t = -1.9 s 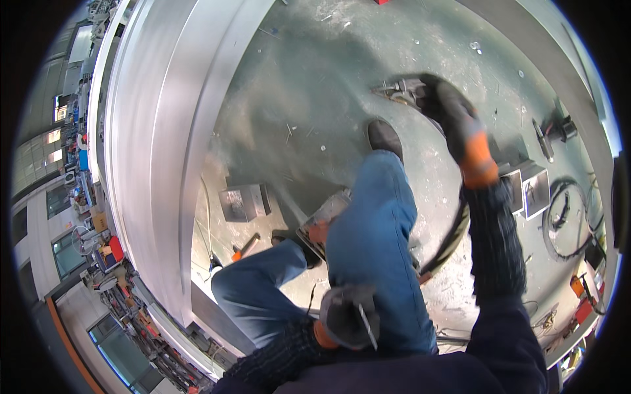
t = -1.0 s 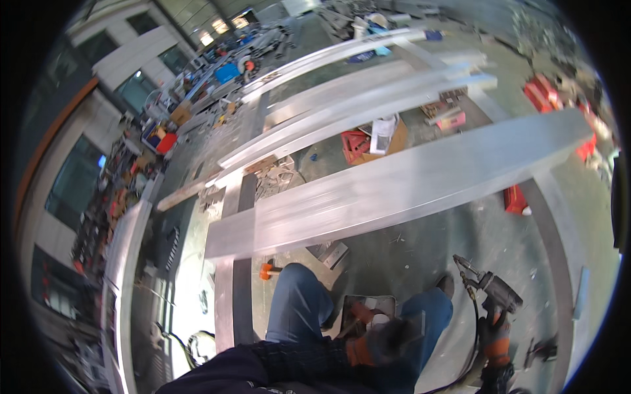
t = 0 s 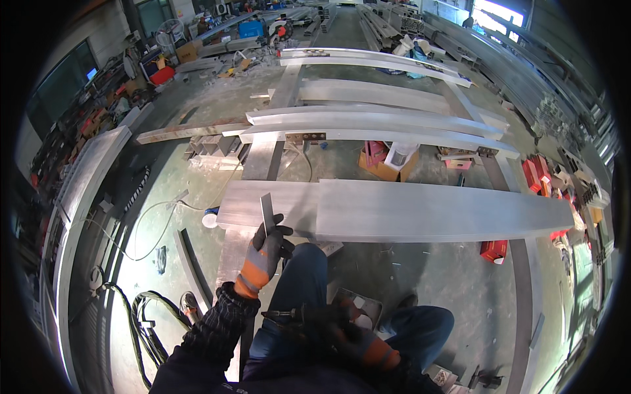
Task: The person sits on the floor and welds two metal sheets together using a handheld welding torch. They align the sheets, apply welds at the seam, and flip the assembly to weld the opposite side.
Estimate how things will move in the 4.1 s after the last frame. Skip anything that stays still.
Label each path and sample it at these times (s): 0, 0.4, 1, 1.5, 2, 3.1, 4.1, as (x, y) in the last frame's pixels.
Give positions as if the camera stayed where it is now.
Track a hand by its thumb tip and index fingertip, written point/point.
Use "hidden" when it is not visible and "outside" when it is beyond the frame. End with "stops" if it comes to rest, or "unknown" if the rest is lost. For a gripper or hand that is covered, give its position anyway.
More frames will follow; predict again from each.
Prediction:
shorter wide aluminium profile: (449, 212) (449, 212) (449, 212) (441, 218) (438, 211) (429, 209) (423, 207)
small metal end plate: (267, 213) (316, 200) (299, 205) (321, 195) (318, 203) (327, 204) (325, 203)
left hand: (276, 233)/(281, 219) (321, 221)/(322, 211) (305, 223)/(305, 214) (325, 213)/(321, 202) (320, 204)/(322, 197) (315, 210)/(321, 189) (323, 211)/(321, 181)
right hand: (336, 342)/(330, 330) (406, 266)/(417, 254) (394, 267)/(429, 247) (367, 255)/(382, 219) (369, 244)/(380, 209) (325, 240)/(332, 208) (324, 242)/(334, 211)

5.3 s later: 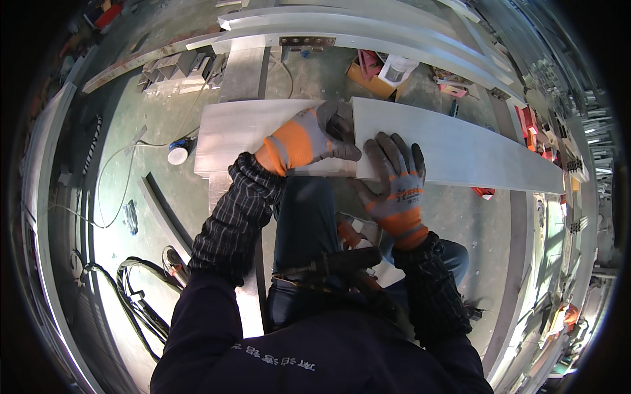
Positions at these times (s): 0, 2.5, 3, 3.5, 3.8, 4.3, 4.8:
handheld welding torch: (345, 262) (595, 143) (431, 127) (423, 125) (424, 126) (420, 128) (417, 129)
shorter wide aluminium profile: (458, 150) (382, 146) stops
small metal end plate: (351, 133) (352, 125) (351, 113) (354, 111) (355, 112) (353, 114) (351, 115)
left hand: (354, 156)/(352, 127) (370, 148)/(366, 126) (370, 149)/(366, 133) (371, 149)/(368, 133) (373, 151)/(369, 132) stops
right hand: (354, 183)/(371, 146) (589, 200)/(577, 163) (449, 167)/(411, 158) (442, 159)/(403, 156) (444, 157)/(403, 156) (435, 157)/(401, 159) (428, 163)/(399, 160)

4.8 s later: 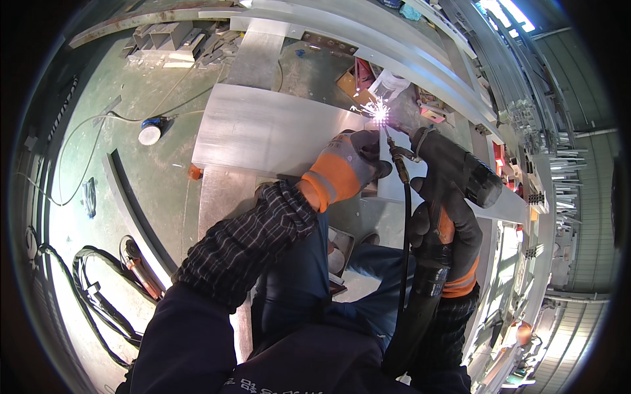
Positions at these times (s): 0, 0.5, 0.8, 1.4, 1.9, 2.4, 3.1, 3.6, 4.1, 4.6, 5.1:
handheld welding torch: (453, 165) (452, 169) (451, 172) (452, 179) (453, 188) (454, 196) (450, 207) (453, 213) (476, 283) (487, 295) (491, 264)
shorter wide aluminium profile: (419, 172) (419, 172) (419, 172) (419, 172) (419, 172) (419, 172) (419, 172) (419, 172) (487, 203) (506, 220) (488, 206)
small metal end plate: (373, 131) (370, 136) (369, 136) (368, 157) (368, 157) (368, 157) (368, 157) (368, 157) (392, 164) (412, 171) (408, 184)
left hand: (386, 171)/(388, 149) (379, 169)/(383, 150) (379, 165)/(374, 152) (376, 192)/(372, 177) (380, 199)/(363, 201) (388, 193)/(374, 205) (372, 196)/(366, 196) (376, 194)/(368, 195) (369, 174)/(366, 197) (405, 199)/(399, 217) (399, 213)/(401, 223)
right hand: (454, 196)/(420, 185) (438, 210)/(431, 189) (451, 202)/(419, 194) (452, 212)/(415, 201) (457, 217)/(416, 207) (456, 226)/(415, 214) (454, 236)/(414, 225) (460, 250)/(424, 232) (469, 317)/(458, 287) (479, 327)/(472, 291) (488, 300)/(468, 265)

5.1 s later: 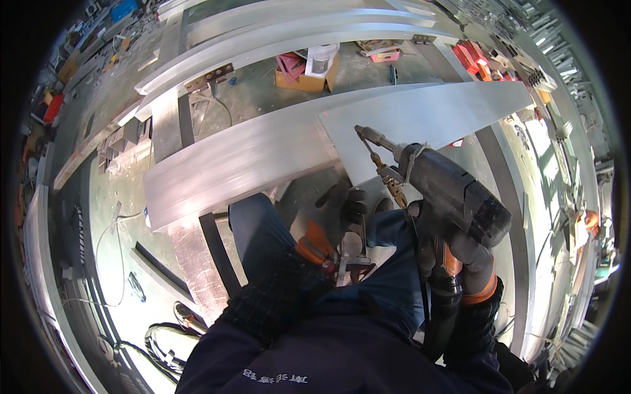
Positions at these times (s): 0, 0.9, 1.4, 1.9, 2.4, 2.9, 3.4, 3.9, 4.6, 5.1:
handheld welding torch: (449, 190) (420, 186) (420, 187) (419, 191) (421, 199) (427, 206) (431, 214) (433, 221) (435, 233) (437, 243)
left hand: (339, 181)/(355, 187) (352, 190)/(370, 197) (352, 190)/(370, 196) (353, 190)/(369, 196) (352, 189)/(367, 195) (351, 188)/(367, 194) (350, 189)/(366, 194) (370, 203)/(379, 205) (383, 228)/(395, 225) (386, 236)/(399, 236)
right hand: (456, 245)/(424, 204) (424, 234)/(408, 194) (420, 236)/(405, 199) (412, 235)/(405, 194) (413, 245)/(405, 199) (417, 253)/(411, 218) (422, 255)/(416, 225) (423, 265)/(417, 232) (423, 276)/(421, 232) (426, 287)/(417, 248)

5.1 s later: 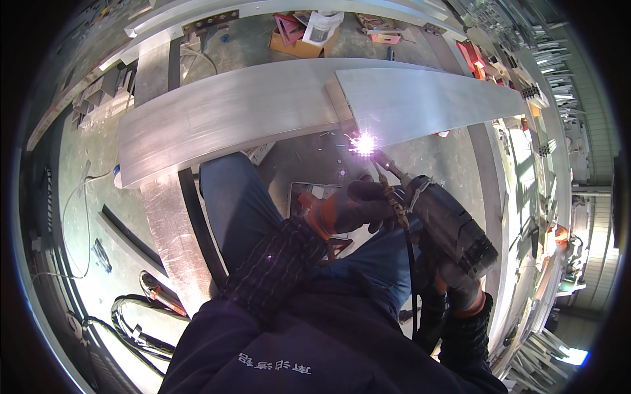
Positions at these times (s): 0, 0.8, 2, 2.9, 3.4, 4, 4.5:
handheld welding torch: (446, 222) (469, 191) (503, 261) (555, 202) (508, 131) (495, 118) (495, 118)
shorter wide aluminium profile: (434, 102) (434, 102) (505, 120) (472, 85) (460, 73) (456, 70) (455, 67)
small metal end plate: (344, 113) (344, 113) hidden (365, 85) (357, 78) stops
left hand: (391, 209)/(402, 210) (404, 205)/(409, 191) (390, 104)/(401, 76) (368, 101)/(346, 64) (354, 111)/(366, 99) (362, 112)/(365, 97) (363, 112)/(364, 98)
right hand: (433, 265)/(423, 224) (474, 241)/(453, 194) (489, 289)/(477, 274) (556, 252)/(515, 200) (521, 192)/(468, 143) (515, 173)/(464, 128) (512, 174)/(460, 138)

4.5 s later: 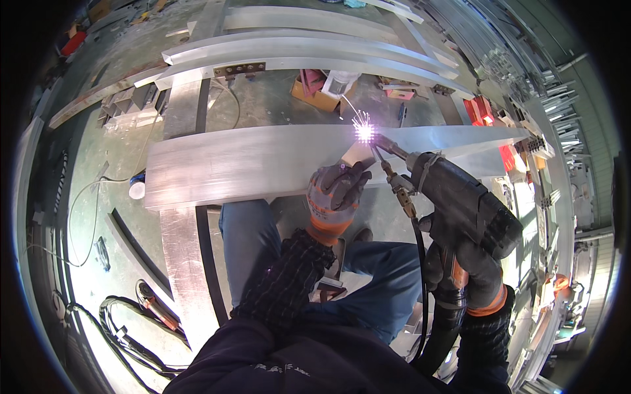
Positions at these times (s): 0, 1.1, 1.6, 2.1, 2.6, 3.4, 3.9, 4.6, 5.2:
handheld welding torch: (462, 200) (467, 215) (468, 223) (468, 235) (366, 267) (311, 275) stops
shorter wide aluminium profile: (449, 141) (452, 146) (453, 147) (458, 149) (468, 156) (484, 156) (477, 168) (446, 172) (417, 169)
small metal end plate: (357, 156) (358, 156) (356, 156) (357, 156) (366, 169) hidden hidden hidden hidden
left hand: (362, 179)/(363, 169) (359, 179)/(364, 168) (359, 180)/(361, 172) (358, 179)/(364, 170) (247, 167)/(233, 153) (405, 179)/(401, 110) (459, 186)/(433, 151) (344, 168)/(344, 151) (290, 280)/(275, 245)
right hand: (466, 249)/(436, 212) (467, 270)/(439, 218) (467, 277)/(442, 225) (463, 287)/(444, 235) (377, 302)/(360, 260) (350, 247)/(338, 243) (475, 174)/(453, 154) (436, 183)/(420, 179) (363, 275)/(351, 264)

